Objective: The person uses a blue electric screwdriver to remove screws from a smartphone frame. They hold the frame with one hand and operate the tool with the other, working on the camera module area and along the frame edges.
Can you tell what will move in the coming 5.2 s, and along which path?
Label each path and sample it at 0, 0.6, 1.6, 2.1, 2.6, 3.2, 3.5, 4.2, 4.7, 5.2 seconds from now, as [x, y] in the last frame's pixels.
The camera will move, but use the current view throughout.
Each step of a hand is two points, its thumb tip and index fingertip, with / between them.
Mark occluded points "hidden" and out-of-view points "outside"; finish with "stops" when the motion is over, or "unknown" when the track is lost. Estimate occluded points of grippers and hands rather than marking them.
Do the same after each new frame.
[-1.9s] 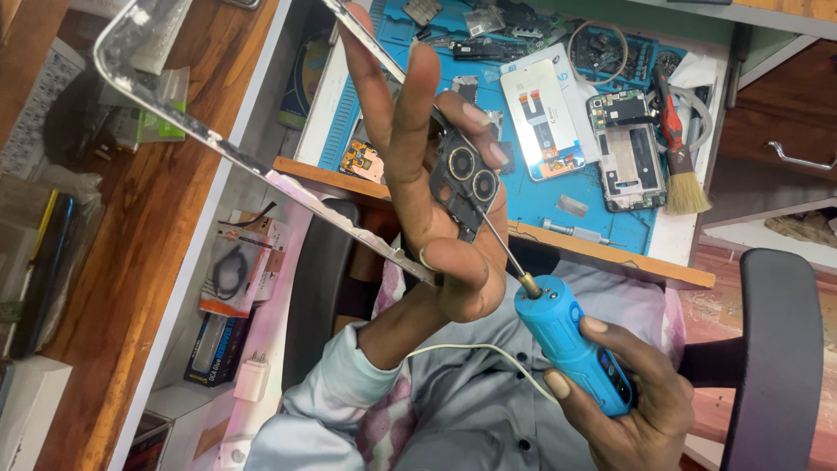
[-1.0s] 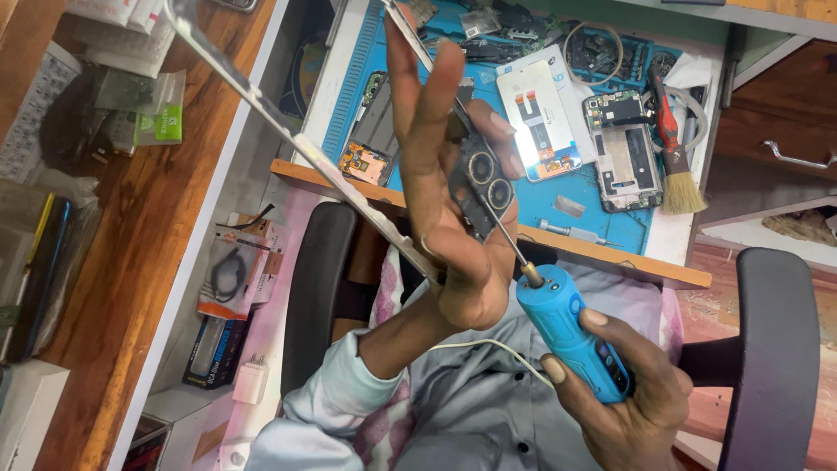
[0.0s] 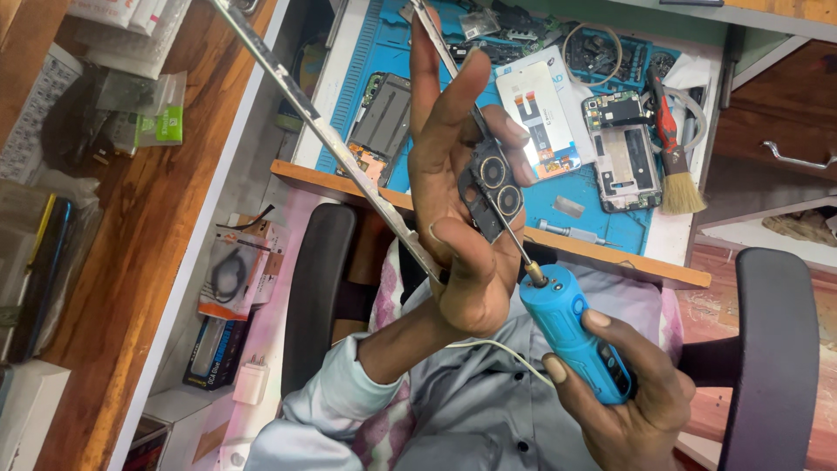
smartphone frame with camera lenses: [377, 107] [392, 99] [387, 100] [394, 96] [392, 98] [385, 97] [395, 98] [572, 162] [571, 180] [550, 173]
blue electric screwdriver: [574, 331] [578, 331] [568, 343] [569, 341] [571, 341] [565, 343] [591, 334] [571, 371] [549, 349] hidden
left hand: [431, 242]/[474, 71] [431, 217]/[491, 71] [397, 209]/[461, 75] [393, 194]/[465, 80] [386, 198]/[464, 78] [393, 186]/[454, 76] [451, 166]/[498, 96] [574, 284]/[588, 274] [548, 254]/[571, 247] [565, 256]/[588, 250]
right hand: [552, 360]/[601, 316] [554, 360]/[604, 315] [548, 376]/[593, 331] [547, 372]/[593, 326] [551, 372]/[594, 325] [547, 373]/[589, 327] [565, 364]/[627, 314] [596, 302]/[551, 339] [557, 285]/[539, 294] [574, 294]/[557, 302]

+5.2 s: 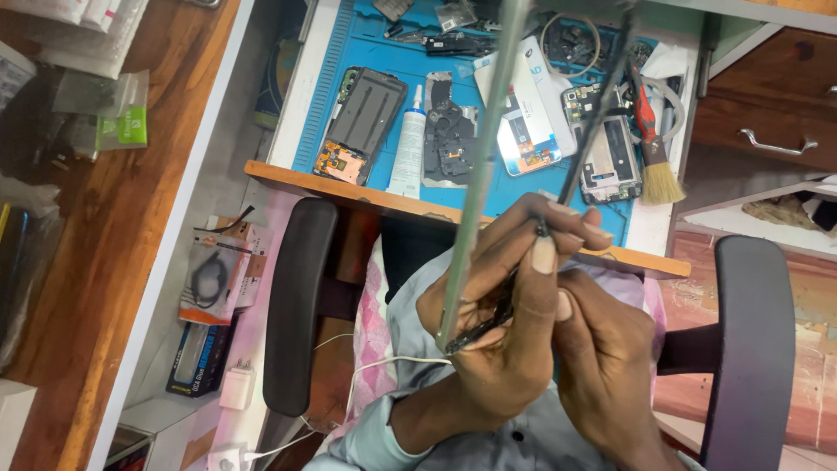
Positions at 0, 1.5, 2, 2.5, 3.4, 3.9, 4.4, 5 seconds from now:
smartphone frame with camera lenses: [530, 170] [819, 85] [692, 92] [809, 98] [755, 67] [651, 102] [523, 126] [313, 155]
blue electric screwdriver: hidden [652, 327] [670, 264] [636, 263] [566, 290] [575, 290] [643, 281] [585, 312]
left hand: [547, 256]/[571, 248] [782, 108]/[795, 67] [711, 127]/[681, 146] [785, 136]/[783, 116] [816, 88]/[792, 56] [643, 139]/[649, 70] [524, 188]/[485, 51] [454, 187]/[284, 38]
right hand: [558, 291]/[542, 299] [714, 247]/[631, 255] [708, 233]/[724, 149] [623, 323]/[649, 193] [544, 336]/[564, 237] [561, 327]/[586, 254] [620, 318]/[692, 262] [566, 343]/[620, 291]

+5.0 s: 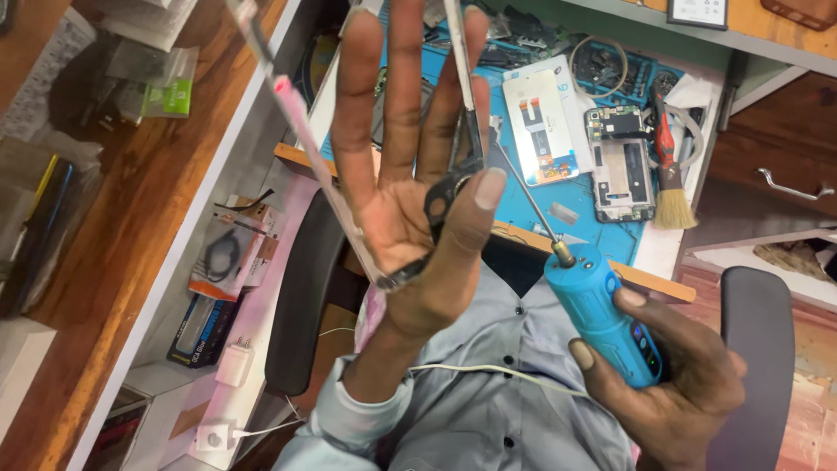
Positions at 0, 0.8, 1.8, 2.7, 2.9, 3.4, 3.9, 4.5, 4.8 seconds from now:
smartphone frame with camera lenses: [379, 124] [368, 135] [434, 126] [468, 121] [469, 121] [474, 117] [485, 118] [479, 127] [490, 124]
blue electric screwdriver: [602, 314] [572, 318] [576, 313] [590, 314] [593, 315] [589, 315] [589, 326] [612, 328] [607, 331]
left hand: [504, 166]/[368, 17] [512, 187]/[407, 85] [528, 205]/[461, 96] [519, 194]/[505, 95] [507, 201]/[509, 95] [501, 206]/[511, 108] [493, 225]/[512, 119] [478, 226]/[505, 128] [481, 227]/[508, 130]
right hand: [579, 343]/[638, 296] [556, 350]/[604, 303] [555, 342]/[608, 298] [563, 342]/[620, 302] [568, 339]/[627, 301] [567, 339]/[624, 302] [569, 350]/[621, 315] [591, 351]/[640, 317] [589, 357]/[631, 319]

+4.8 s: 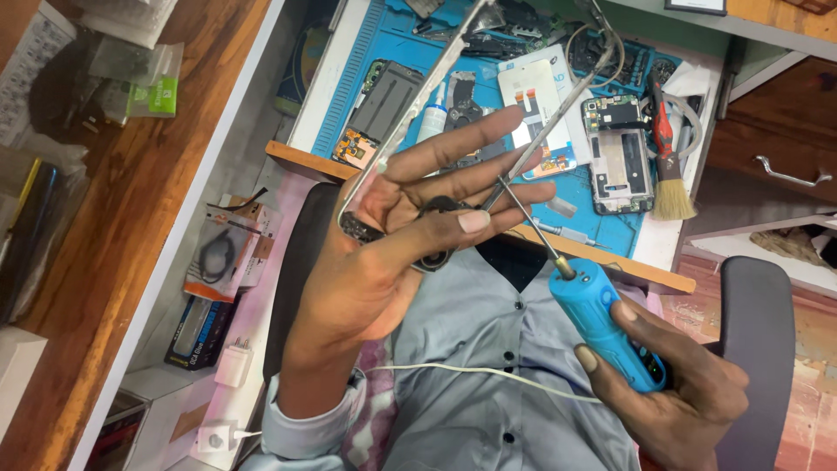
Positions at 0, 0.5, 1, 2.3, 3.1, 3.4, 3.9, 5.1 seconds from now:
smartphone frame with camera lenses: [481, 115] [489, 107] [498, 116] [440, 140] [424, 180] [355, 181] [355, 173] [445, 163]
blue electric screwdriver: [604, 323] [606, 306] [610, 315] [608, 312] [613, 315] [600, 312] [570, 316] [575, 329]
left hand: [473, 223]/[500, 121] [479, 203]/[511, 117] [474, 202]/[525, 123] [318, 174]/[418, 150] [421, 192]/[445, 202] [336, 180]/[363, 193] [299, 180]/[340, 124] [364, 232]/[394, 104]
right hand: [587, 349]/[629, 310] [587, 328]/[624, 285] [597, 340]/[635, 296] [600, 343]/[633, 280] [604, 342]/[639, 280] [592, 342]/[622, 282] [565, 348]/[585, 292] [566, 361]/[603, 306]

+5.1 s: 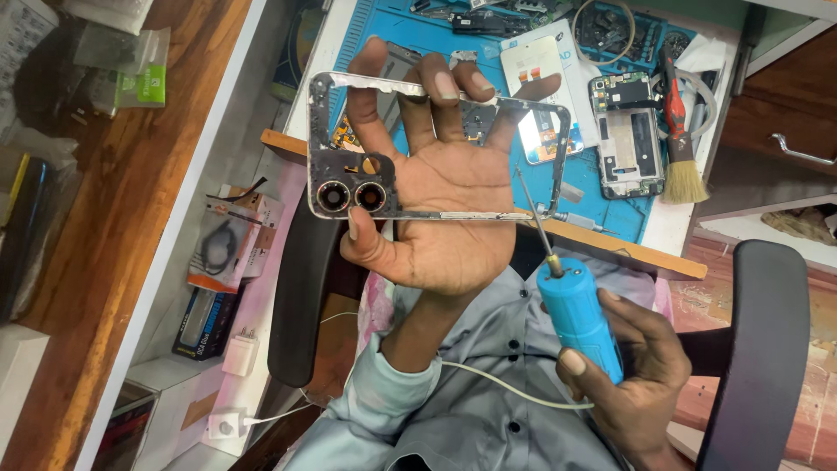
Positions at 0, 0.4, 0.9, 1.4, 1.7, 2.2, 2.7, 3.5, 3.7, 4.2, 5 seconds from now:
smartphone frame with camera lenses: [438, 150] [429, 168] [432, 196] [411, 193] [417, 183] [469, 138] [464, 140] [463, 140] [438, 144] [407, 213] [394, 221]
blue electric screwdriver: [578, 321] [572, 330] [557, 357] [566, 355] [568, 355] [580, 356] [576, 356] [563, 351] [585, 342] [556, 370] [574, 370]
left hand: [355, 224]/[383, 90] [382, 258]/[377, 126] [469, 307]/[404, 168] [452, 314]/[369, 188] [403, 283]/[373, 131] [323, 108]/[504, 7] [317, 109]/[499, 17] [318, 124]/[481, 37] [284, 141]/[442, 52] [396, 390]/[349, 145] [429, 409]/[363, 175]
right hand: [569, 353]/[606, 297] [558, 364]/[602, 310] [544, 388]/[585, 344] [552, 386]/[587, 345] [555, 386]/[589, 348] [569, 385]/[602, 344] [563, 384]/[594, 340] [555, 380]/[581, 336] [569, 375]/[598, 334] [555, 404]/[583, 362] [570, 407]/[591, 364]

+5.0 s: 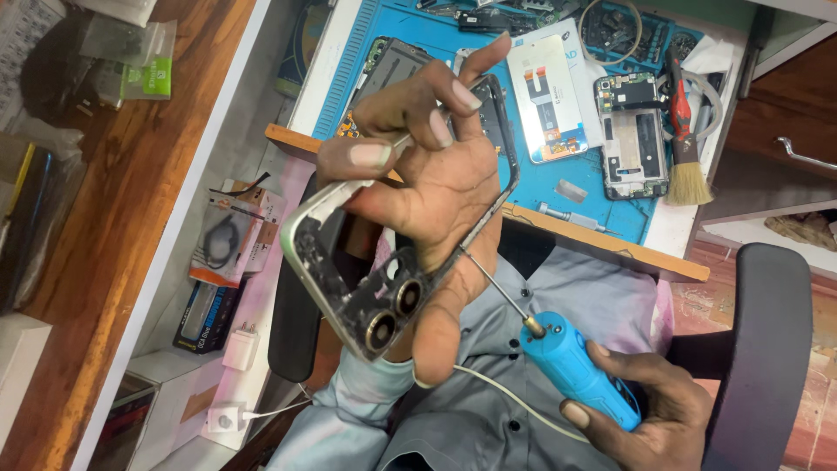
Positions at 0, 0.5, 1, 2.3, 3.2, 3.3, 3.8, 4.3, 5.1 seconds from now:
smartphone frame with camera lenses: [405, 216] [399, 210] [407, 201] [391, 212] [389, 210] [365, 223] [398, 212] [400, 215] [407, 211]
blue electric screwdriver: [578, 370] [571, 372] [555, 376] [560, 359] [563, 357] [580, 334] [565, 364] stops
left hand: [437, 407]/[375, 169] [426, 371]/[360, 179] [366, 332]/[365, 182] [419, 318]/[364, 180] [423, 323]/[330, 176] [424, 318]/[324, 179] [436, 299]/[356, 168] [428, 296]/[352, 159] [433, 336]/[365, 200]
right hand: [573, 407]/[595, 365] [567, 409]/[591, 366] [570, 416]/[566, 345] [556, 393]/[575, 345] [558, 385]/[584, 339] [569, 368]/[596, 321] [558, 399]/[582, 350] stops

